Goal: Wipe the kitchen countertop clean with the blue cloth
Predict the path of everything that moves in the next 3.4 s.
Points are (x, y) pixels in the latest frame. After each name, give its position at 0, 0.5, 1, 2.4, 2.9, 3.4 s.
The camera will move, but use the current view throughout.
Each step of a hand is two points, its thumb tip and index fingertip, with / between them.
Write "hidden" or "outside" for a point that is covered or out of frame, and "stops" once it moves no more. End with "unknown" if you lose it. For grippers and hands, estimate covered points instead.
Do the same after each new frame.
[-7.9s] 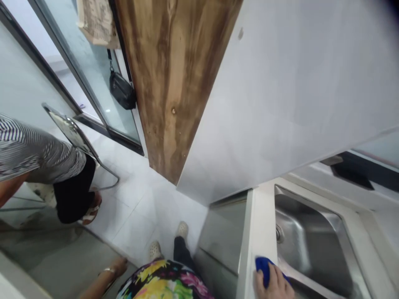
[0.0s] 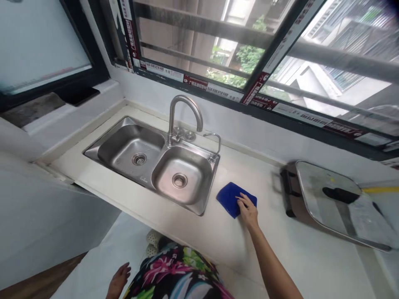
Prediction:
blue cloth: (236, 199) (229, 203) (229, 196) (231, 155) (208, 148) (227, 155)
right hand: (239, 201)/(236, 199) (236, 192)/(235, 190) (226, 202)/(232, 193) (226, 157)/(230, 152) (209, 147)/(211, 143) (229, 155)/(231, 152)

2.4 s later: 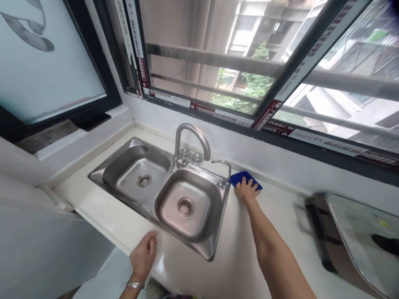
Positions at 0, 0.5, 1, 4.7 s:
blue cloth: (245, 181) (218, 171) (240, 181) (174, 268)
left hand: (151, 239)/(155, 235) (150, 239)/(155, 236) (151, 240)/(156, 237) outside
right hand: (239, 183)/(244, 177) (219, 171)/(221, 166) (243, 182)/(245, 177) (178, 280)/(166, 260)

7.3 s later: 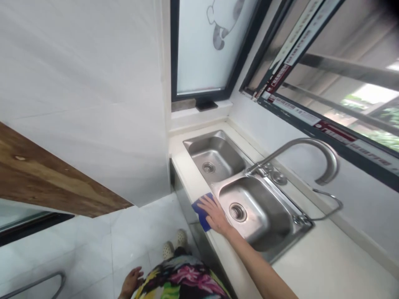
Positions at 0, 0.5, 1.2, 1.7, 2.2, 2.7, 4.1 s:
blue cloth: (205, 211) outside (232, 234) (284, 295) (315, 257) (341, 230) (303, 279)
right hand: (208, 216)/(198, 206) outside (216, 238)/(218, 221) (265, 298)/(263, 272) (300, 250)/(301, 237) (328, 219)/(332, 214) (288, 271)/(292, 259)

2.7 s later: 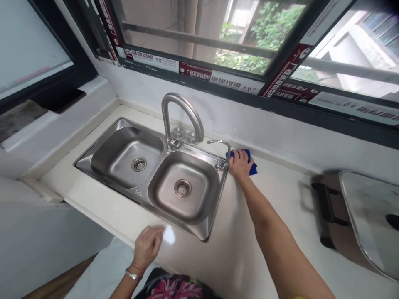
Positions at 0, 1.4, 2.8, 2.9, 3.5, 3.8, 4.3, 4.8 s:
blue cloth: (242, 161) (232, 229) (234, 244) (244, 289) outside outside outside outside
right hand: (232, 158)/(234, 151) (223, 230)/(221, 217) (225, 248)/(226, 235) (233, 290)/(236, 274) outside outside outside outside

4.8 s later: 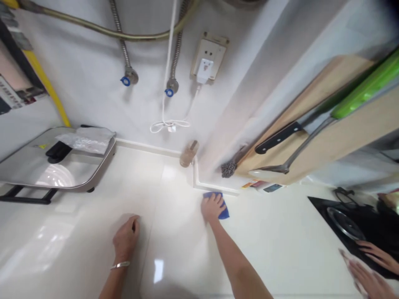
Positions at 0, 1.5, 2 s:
blue cloth: (216, 204) (176, 220) (176, 222)
left hand: (135, 223)/(137, 218) (175, 240)/(173, 228) (177, 240)/(179, 235)
right hand: (209, 199)/(215, 194) (247, 274)/(244, 257) (246, 272)/(243, 257)

